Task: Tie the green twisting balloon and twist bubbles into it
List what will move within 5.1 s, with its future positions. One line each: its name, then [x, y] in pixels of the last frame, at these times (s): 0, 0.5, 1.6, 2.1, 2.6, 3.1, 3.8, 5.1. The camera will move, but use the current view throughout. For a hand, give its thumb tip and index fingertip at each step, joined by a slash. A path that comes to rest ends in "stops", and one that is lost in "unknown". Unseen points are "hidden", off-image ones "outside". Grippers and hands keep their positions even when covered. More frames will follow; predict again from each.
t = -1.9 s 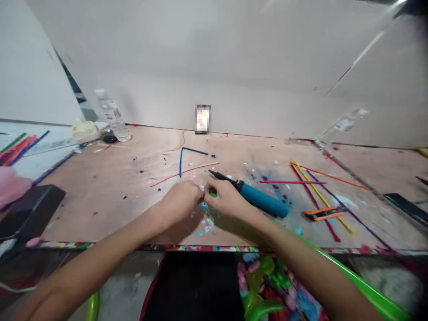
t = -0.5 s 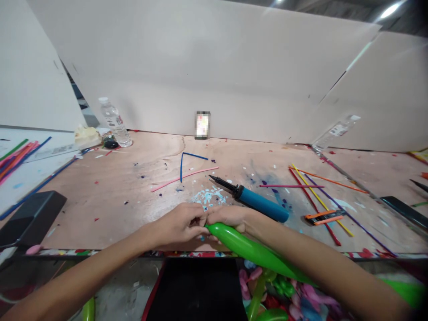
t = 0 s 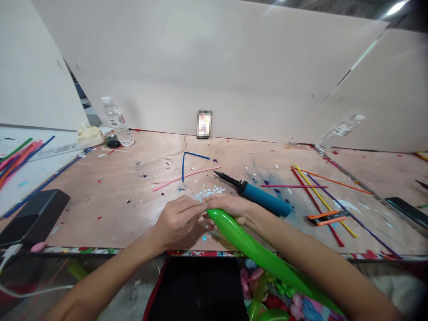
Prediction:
long green twisting balloon: [288, 273] [286, 263] [288, 261] [328, 244] [334, 254] [332, 265] [348, 279] [339, 272]
left hand: [202, 214]/[210, 210] [191, 188]/[190, 193] [186, 177]/[180, 184] [206, 200]/[208, 206] [203, 201]/[203, 209] [208, 186]/[212, 189] [200, 189]/[199, 192] [215, 207]/[208, 211]
right hand: [206, 212]/[206, 215] [208, 205]/[208, 205] [211, 203]/[216, 211] [212, 209]/[208, 206] [209, 201]/[209, 205] [208, 191]/[207, 197] [204, 190]/[206, 189] [215, 204]/[218, 207]

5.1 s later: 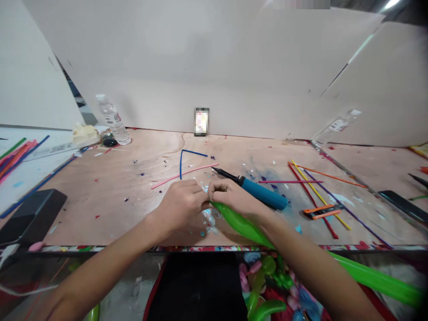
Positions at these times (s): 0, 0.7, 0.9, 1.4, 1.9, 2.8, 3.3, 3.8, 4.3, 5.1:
long green twisting balloon: [331, 261] [276, 244] [277, 250] [278, 272] [275, 272] [266, 280] [259, 281] [222, 290] [212, 285] [208, 286]
left hand: [212, 203]/[205, 207] [210, 203]/[211, 208] [210, 199]/[213, 202] [206, 209]/[210, 213] [207, 211]/[206, 218] [212, 234]/[218, 229] [204, 223]/[211, 219] [200, 232]/[206, 226] [196, 233]/[203, 227] [207, 208]/[207, 218]
right hand: [212, 200]/[215, 203] [214, 200]/[215, 203] [215, 196]/[218, 199] [209, 209]/[211, 211] [216, 213]/[216, 216] [217, 234]/[212, 234] [209, 214]/[209, 213] [217, 216]/[210, 218] [205, 227]/[201, 228] [210, 204]/[208, 207]

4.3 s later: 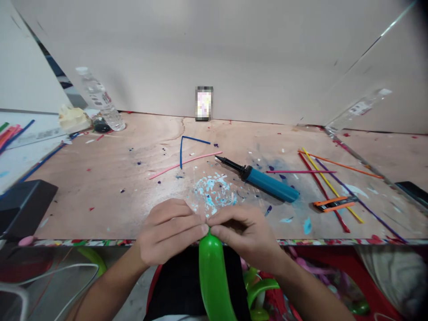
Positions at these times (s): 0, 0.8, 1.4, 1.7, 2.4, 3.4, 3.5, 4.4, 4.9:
long green twisting balloon: [219, 303] [214, 300] [209, 302] [211, 301] [222, 298] [225, 302] [225, 302] [222, 309] [227, 313]
left hand: [198, 235]/[207, 229] [212, 205]/[211, 216] [205, 205]/[206, 224] [207, 202]/[209, 215] [205, 206]/[212, 203] [202, 211]/[208, 214] [202, 212]/[210, 213] [203, 215]/[209, 217] [208, 215]/[214, 214]
right hand: [209, 229]/[205, 229] [215, 200]/[213, 204] [229, 177]/[229, 182] [214, 186]/[214, 190] [215, 198]/[213, 202] [211, 205]/[209, 210] [212, 203]/[211, 209] [215, 212]/[213, 215] [217, 206]/[216, 210]

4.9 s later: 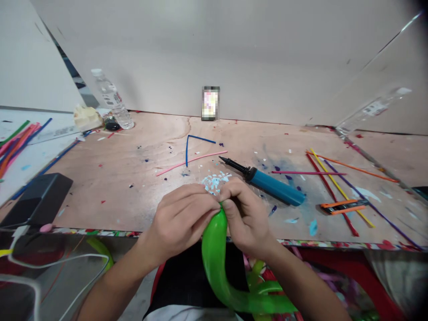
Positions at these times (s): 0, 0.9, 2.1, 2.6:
long green twisting balloon: [231, 297] [224, 273] [229, 282] [230, 291]
left hand: [214, 209]/[220, 208] [212, 203]/[217, 198] [215, 215]/[209, 231] [214, 211]/[210, 225]
right hand: [223, 201]/[221, 205] [223, 194]/[221, 198] [221, 219]/[213, 216] [230, 206]/[220, 207]

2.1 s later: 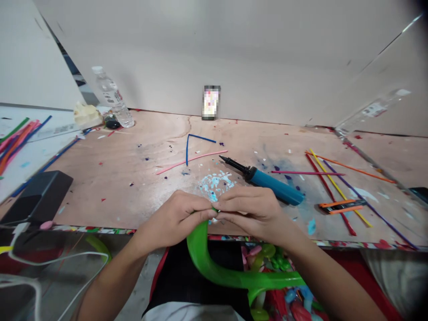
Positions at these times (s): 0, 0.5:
right hand: [222, 217]/[213, 214] [230, 204]/[221, 205]

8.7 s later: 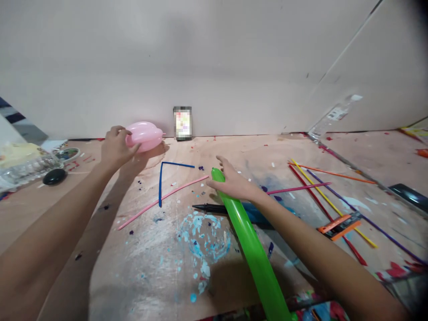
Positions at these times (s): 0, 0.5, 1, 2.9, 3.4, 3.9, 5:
long green twisting balloon: [254, 250] [260, 249] [276, 262] [275, 283] [276, 287] [254, 281] [200, 137]
pink balloon flower: [144, 136] [144, 141] [142, 148] hidden hidden outside hidden
left hand: [141, 144]/[131, 135] [144, 149]/[132, 130] [140, 162]/[131, 138] unknown
right hand: [207, 182]/[215, 156] [212, 178]/[216, 154] [217, 190]/[218, 168] [214, 205]/[213, 179] [213, 206]/[211, 180] [200, 179]/[197, 170] [295, 138]/[318, 125]

